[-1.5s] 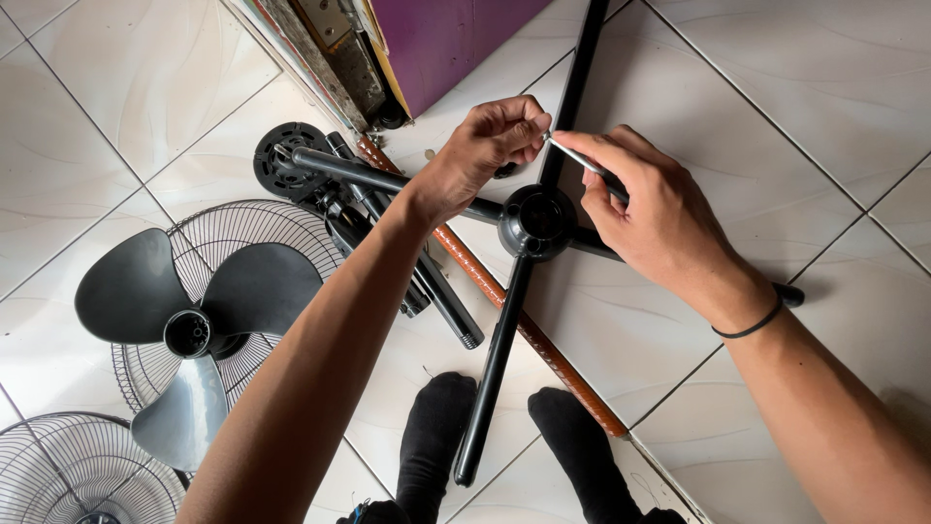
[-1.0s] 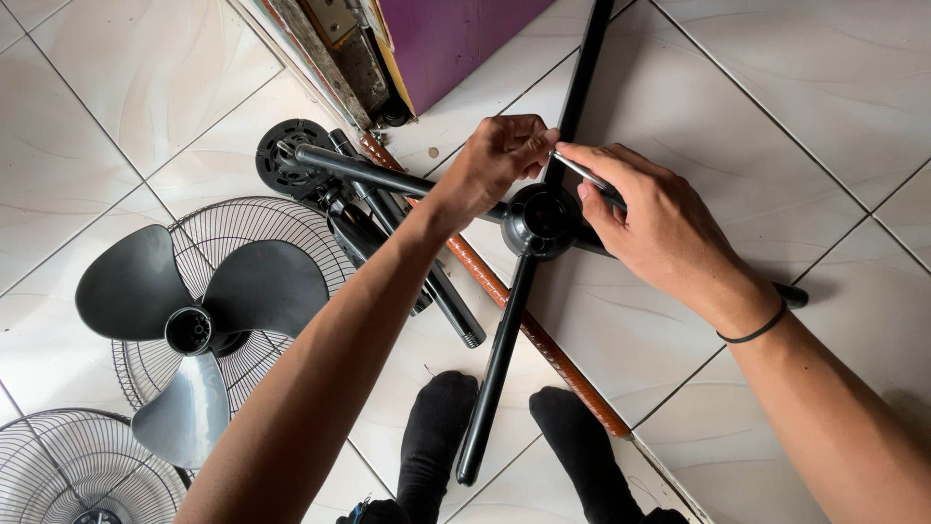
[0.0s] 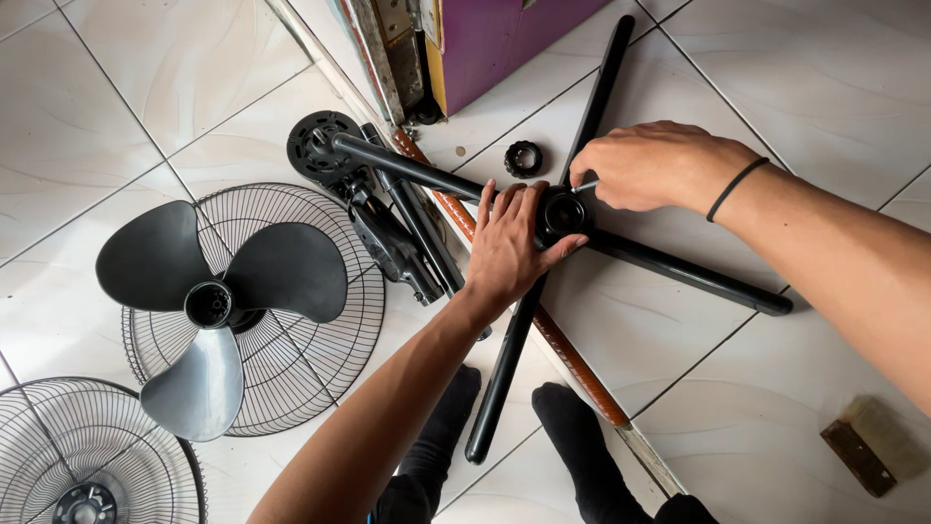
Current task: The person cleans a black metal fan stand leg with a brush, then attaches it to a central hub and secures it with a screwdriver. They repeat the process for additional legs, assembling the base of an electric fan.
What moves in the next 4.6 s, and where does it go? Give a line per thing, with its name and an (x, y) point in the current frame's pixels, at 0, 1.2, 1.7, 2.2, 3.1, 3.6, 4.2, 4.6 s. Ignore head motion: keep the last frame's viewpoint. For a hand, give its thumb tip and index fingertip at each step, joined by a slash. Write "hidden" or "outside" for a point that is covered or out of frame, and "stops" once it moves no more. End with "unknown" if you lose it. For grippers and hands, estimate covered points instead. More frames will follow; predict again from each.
left hand: (585, 243)/(537, 183) (586, 245)/(537, 184) (587, 245)/(538, 182) (587, 245)/(537, 181) (583, 243)/(535, 181) (583, 244)/(533, 182) (517, 163)/(509, 146) (512, 144)/(507, 146)
right hand: (621, 184)/(582, 185) (598, 182)/(601, 183) (616, 186)/(611, 191) (608, 195)/(602, 188) (584, 162)/(617, 158) (581, 166)/(614, 166) (586, 159)/(618, 163) (585, 156)/(610, 151)

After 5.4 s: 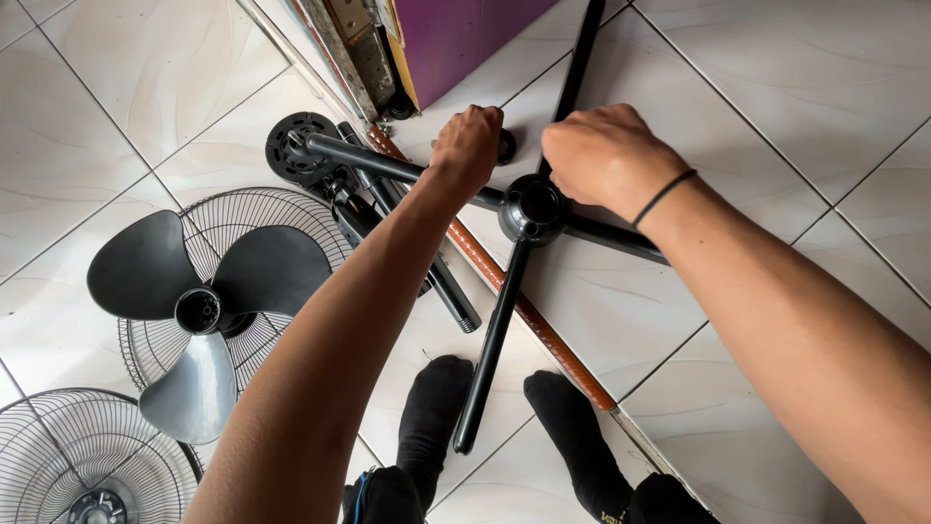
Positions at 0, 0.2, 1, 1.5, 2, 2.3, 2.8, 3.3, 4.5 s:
black-handled screwdriver: (576, 161) (578, 163) (617, 163) (613, 162) (612, 162) (608, 167) (616, 196) (585, 218) (589, 178)
small metal screw: hidden hidden hidden (558, 128) (560, 128) (563, 139) (567, 186) hidden hidden
left hand: (478, 145)/(485, 135) (485, 133)/(483, 117) (519, 122)/(514, 123) (542, 122)/(553, 124) (550, 120)/(558, 125) (551, 134)/(558, 140) (559, 168)/(561, 158) (556, 242)/(552, 159) (556, 240)/(552, 162)
right hand: (571, 172)/(579, 175) (579, 173)/(581, 169) (606, 167)/(620, 167) (605, 168)/(612, 163) (603, 170)/(608, 158) (595, 176)/(586, 130) (620, 203)/(587, 180) (611, 221)/(581, 206) (577, 193)/(587, 169)

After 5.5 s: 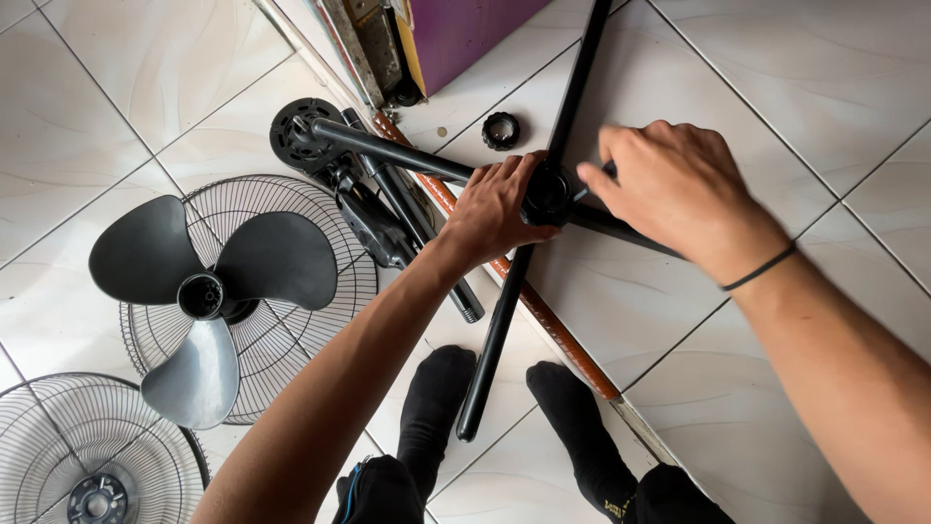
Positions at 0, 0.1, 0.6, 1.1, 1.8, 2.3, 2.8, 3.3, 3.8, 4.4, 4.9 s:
black four-legged fan base: (541, 196) (541, 195) (542, 195) (540, 199) (541, 198) (539, 196) (536, 190) (533, 193) (550, 218) (565, 259) (527, 182)
black-handled screwdriver: (596, 178) (601, 176) (596, 182) hidden hidden hidden hidden (587, 190) (656, 228) (713, 297) (697, 229)
left hand: (557, 241)/(544, 154) (556, 243)/(543, 154) (556, 248)/(527, 155) (504, 233)/(564, 144) (512, 247)/(572, 159) (542, 252)/(520, 149) (565, 233)/(509, 153) (562, 233)/(505, 157) (551, 263)/(514, 157) (533, 278)/(552, 140) (505, 206)/(525, 63)
right hand: (592, 170)/(631, 178) (587, 182)/(608, 174) (595, 185)/(623, 183) (621, 194)/(621, 194) (607, 205)/(612, 212) (605, 194)/(592, 191) (601, 176)/(620, 174) (601, 194)/(608, 194) (654, 248)/(666, 235) (711, 328)/(720, 302) (678, 249)/(691, 224)

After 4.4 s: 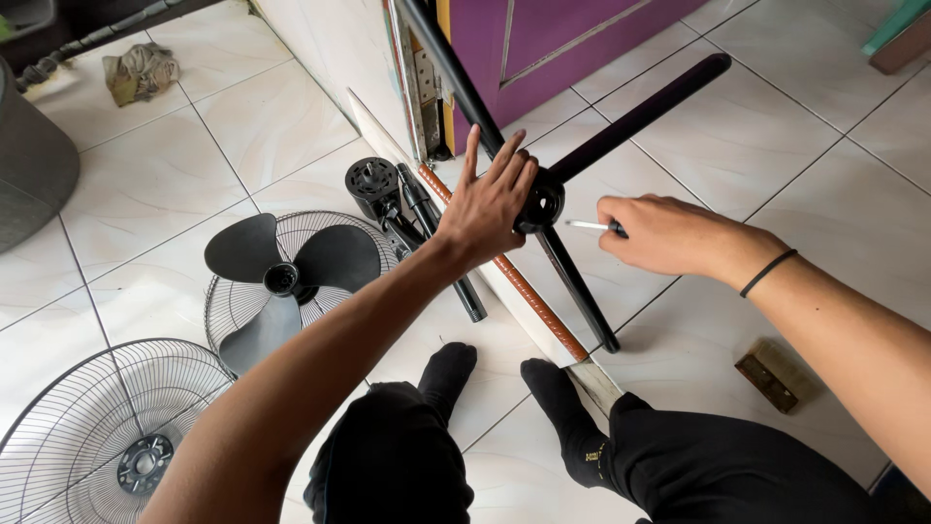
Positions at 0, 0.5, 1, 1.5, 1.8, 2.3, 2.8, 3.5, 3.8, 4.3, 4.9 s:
black four-legged fan base: (531, 199) (513, 165) (513, 151) (512, 143) (507, 144) (517, 148) (520, 148) stops
black-handled screwdriver: (611, 227) (594, 183) (566, 154) (564, 150) (565, 154) (581, 157) (583, 146) (573, 157) (571, 153) (566, 149) (573, 153)
left hand: (519, 246)/(530, 158) (504, 205)/(517, 123) (482, 169)/(517, 112) (527, 193)/(501, 98) (522, 183)/(497, 94) (531, 189)/(508, 97) stops
right hand: (609, 241)/(618, 235) (585, 190)/(594, 184) (558, 163)/(564, 160) (555, 156)/(557, 152) (560, 160)/(555, 151) (571, 148)/(585, 153) (572, 133)/(586, 139) (567, 157)/(572, 160) (566, 155)/(564, 144) stops

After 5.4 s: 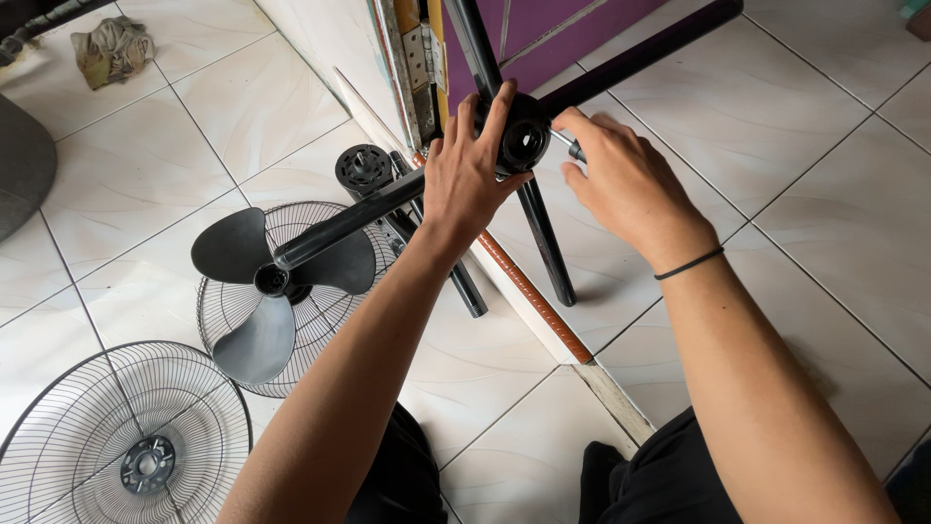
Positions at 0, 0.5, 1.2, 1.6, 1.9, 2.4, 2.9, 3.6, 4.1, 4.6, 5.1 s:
black four-legged fan base: (518, 134) (517, 136) (513, 134) (513, 132) (516, 129) (512, 133) (517, 134) (528, 140) (546, 145) (546, 198) (513, 224)
black-handled screwdriver: (576, 148) (578, 143) (573, 121) (565, 119) (574, 121) (563, 121) (593, 144) (564, 210) (573, 213) (608, 230) (600, 229)
left hand: (529, 182)/(507, 78) (527, 183)/(505, 80) (523, 181)/(502, 81) (525, 179)/(503, 77) (528, 178)/(507, 80) (527, 178)/(502, 78) (528, 182)/(506, 84) (528, 175)/(523, 91) (542, 196)/(539, 99) (513, 247)/(572, 162) (506, 272)/(531, 180)
right hand: (567, 159)/(563, 131) (577, 153)/(566, 128) (591, 134)/(575, 112) (588, 133)/(565, 114) (566, 127)/(570, 126) (587, 135)/(557, 110) (584, 152)/(599, 160) (518, 221)/(537, 201) (546, 216)/(557, 213) (593, 241)/(590, 219) (569, 236)/(560, 208)

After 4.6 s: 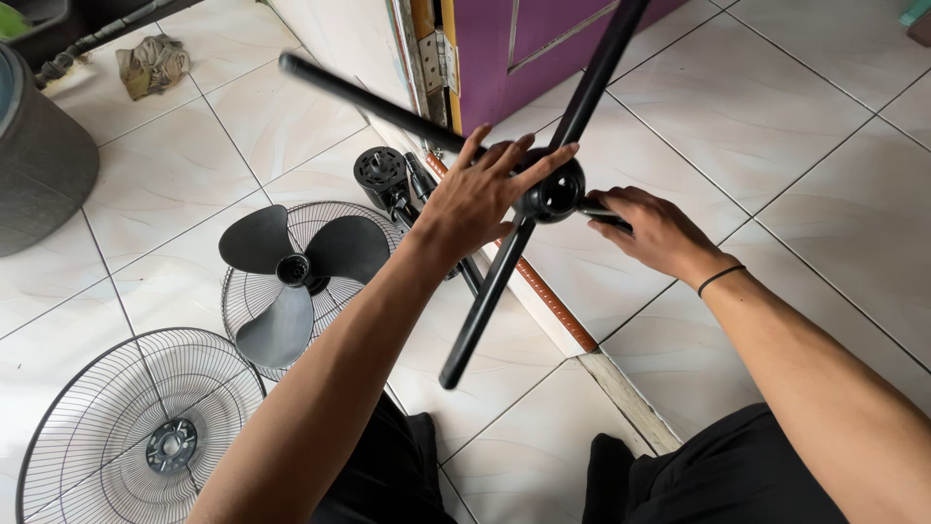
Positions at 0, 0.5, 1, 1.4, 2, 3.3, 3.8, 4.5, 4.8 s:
black four-legged fan base: (548, 186) (517, 211) (524, 166) (514, 144) (515, 128) (516, 124) stops
black-handled screwdriver: (610, 217) (601, 215) (648, 114) (601, 152) (588, 132) (582, 118) stops
left hand: (517, 234)/(572, 149) (510, 259)/(534, 168) (502, 205)/(532, 118) (504, 185)/(510, 95) (511, 173)/(505, 77) (532, 176)/(508, 71) (531, 175)/(505, 72) stops
right hand: (595, 228)/(592, 207) (571, 221)/(562, 195) (626, 119)/(638, 73) (596, 168)/(597, 143) (586, 144)/(584, 120) (578, 119)/(591, 106) (570, 117)/(580, 104) (573, 120)/(591, 112) (576, 113)/(586, 107)

